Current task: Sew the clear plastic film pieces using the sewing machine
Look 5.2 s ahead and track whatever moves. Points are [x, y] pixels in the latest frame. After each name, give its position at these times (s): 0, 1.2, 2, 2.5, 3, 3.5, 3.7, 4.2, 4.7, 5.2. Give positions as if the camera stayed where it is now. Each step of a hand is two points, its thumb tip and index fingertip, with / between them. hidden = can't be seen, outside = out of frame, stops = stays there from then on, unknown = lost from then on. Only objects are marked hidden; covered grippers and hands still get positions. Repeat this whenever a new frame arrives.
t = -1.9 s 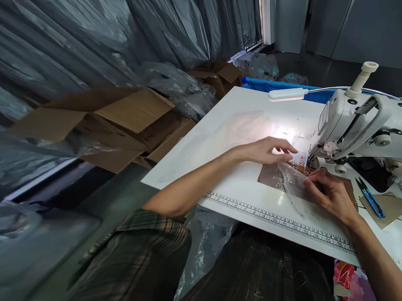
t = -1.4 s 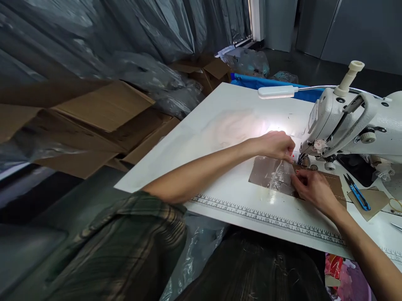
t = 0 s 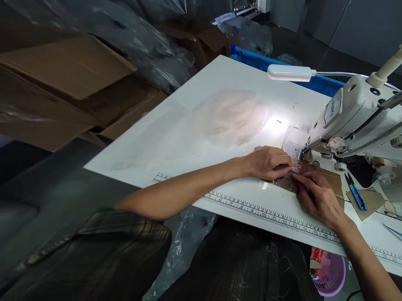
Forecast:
clear plastic film piece: [286, 169] [290, 168] [291, 168] [291, 169] [293, 162] [294, 162] [294, 161] [295, 158] stops
left hand: [290, 167]/[287, 171] [289, 178]/[287, 180] [290, 178]/[289, 165] [293, 175]/[294, 161] [295, 165]/[298, 155] [295, 164]/[300, 155] [295, 165]/[299, 156] [296, 163]/[298, 155] [289, 176]/[289, 176] [293, 170]/[289, 174]
right hand: [303, 185]/[291, 176] [308, 178]/[295, 168] [306, 183]/[291, 175] [305, 183]/[291, 176] [305, 179]/[294, 168] stops

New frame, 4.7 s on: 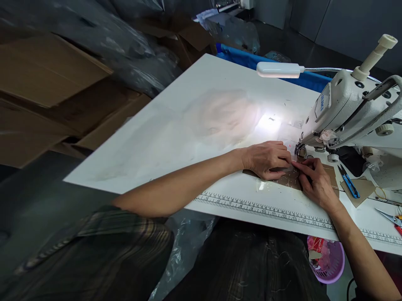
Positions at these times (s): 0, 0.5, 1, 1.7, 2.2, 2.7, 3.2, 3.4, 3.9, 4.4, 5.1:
clear plastic film piece: [290, 154] [291, 152] [291, 154] [290, 150] [290, 147] [289, 144] [289, 141] [289, 140] [288, 136] [288, 132] [290, 128]
left hand: [285, 172]/[285, 172] [289, 165]/[284, 170] [288, 165]/[284, 172] [285, 165]/[283, 173] [283, 167]/[283, 172] [281, 169]/[285, 167] [285, 172]/[286, 161] [286, 171]/[286, 159] [288, 170]/[288, 154] [291, 159]/[294, 148] [312, 123]/[314, 120]
right hand: [301, 172]/[290, 163] [302, 172]/[290, 163] [302, 173]/[290, 163] [302, 172]/[290, 163] [300, 172]/[291, 162] [300, 168]/[292, 157] [300, 169]/[293, 157] [299, 169]/[292, 156] [313, 152]/[306, 164] [307, 178]/[302, 166] [304, 180]/[300, 169]

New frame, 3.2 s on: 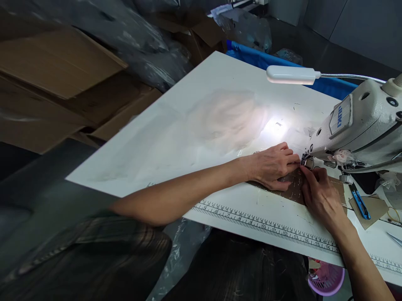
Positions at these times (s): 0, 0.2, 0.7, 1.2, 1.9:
clear plastic film piece: [296, 150] [297, 148] [296, 144] [296, 140] [298, 134]
left hand: [290, 184]/[292, 171] [291, 183]/[292, 169] [293, 182]/[295, 163] [297, 170]/[302, 158] [322, 131]/[324, 127]
right hand: [306, 181]/[300, 167] [305, 181]/[299, 166] [323, 165]/[313, 176] [314, 193]/[309, 179] [310, 193]/[306, 181]

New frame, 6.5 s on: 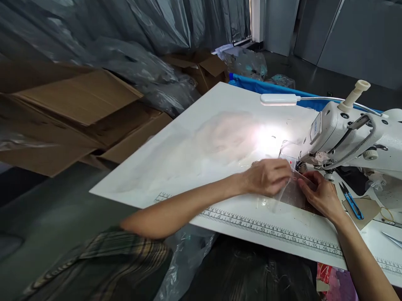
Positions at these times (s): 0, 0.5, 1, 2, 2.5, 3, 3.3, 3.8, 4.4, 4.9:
clear plastic film piece: [285, 183] [287, 178] [286, 184] [284, 183] [286, 184] [284, 182] [285, 181] [285, 180] [288, 174] [289, 172]
left hand: [286, 175]/[291, 174] [288, 184]/[291, 169] [290, 182]/[289, 182] [286, 184]/[282, 187] [286, 185]/[282, 189] [286, 189]/[283, 189] [287, 180]/[283, 179] [286, 180]/[288, 175] [292, 173]/[293, 168] [292, 174]/[293, 170]
right hand: [299, 179]/[301, 178] [300, 181]/[297, 180] [303, 181]/[297, 178] [301, 186]/[288, 178] [303, 187]/[290, 179] [297, 195]/[286, 188] [297, 195]/[287, 188] [297, 196]/[287, 188] [300, 191]/[291, 180] [300, 191]/[291, 180]

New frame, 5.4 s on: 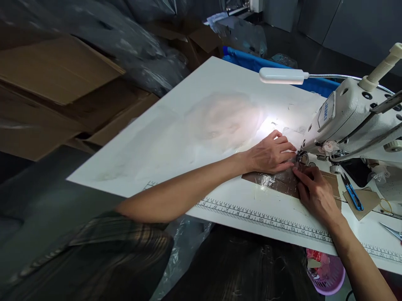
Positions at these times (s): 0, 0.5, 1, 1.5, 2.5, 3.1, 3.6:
clear plastic film piece: [290, 159] [291, 156] [292, 153] [292, 149] [290, 141] [291, 136] [295, 136]
left hand: [294, 165]/[292, 161] [286, 181]/[286, 180] [285, 180]/[285, 180] [284, 178]/[285, 175] [291, 177]/[290, 161] [294, 162]/[294, 150] [289, 136]/[298, 137]
right hand: [301, 180]/[292, 170] [302, 178]/[291, 168] [302, 179]/[292, 169] [300, 177]/[293, 164] [313, 165]/[305, 170] [315, 192]/[309, 181] [314, 193]/[308, 184]

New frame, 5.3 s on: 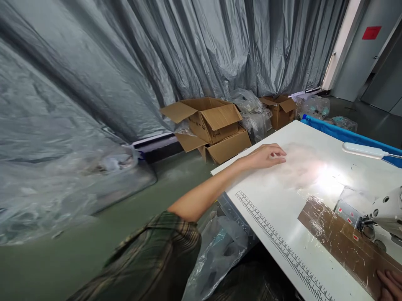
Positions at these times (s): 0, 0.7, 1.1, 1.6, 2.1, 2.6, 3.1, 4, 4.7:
clear plastic film piece: [294, 164] [319, 188] [332, 228] [331, 229] [334, 229] [334, 237] [338, 241] [341, 242] [342, 238]
left hand: [285, 161]/[286, 159] [315, 186]/[313, 190] [335, 263]/[334, 267] [329, 220]/[324, 225] outside/[348, 286] [326, 246]/[327, 245] [340, 237]/[345, 210] [347, 255]/[359, 253] [307, 291]/[300, 285]

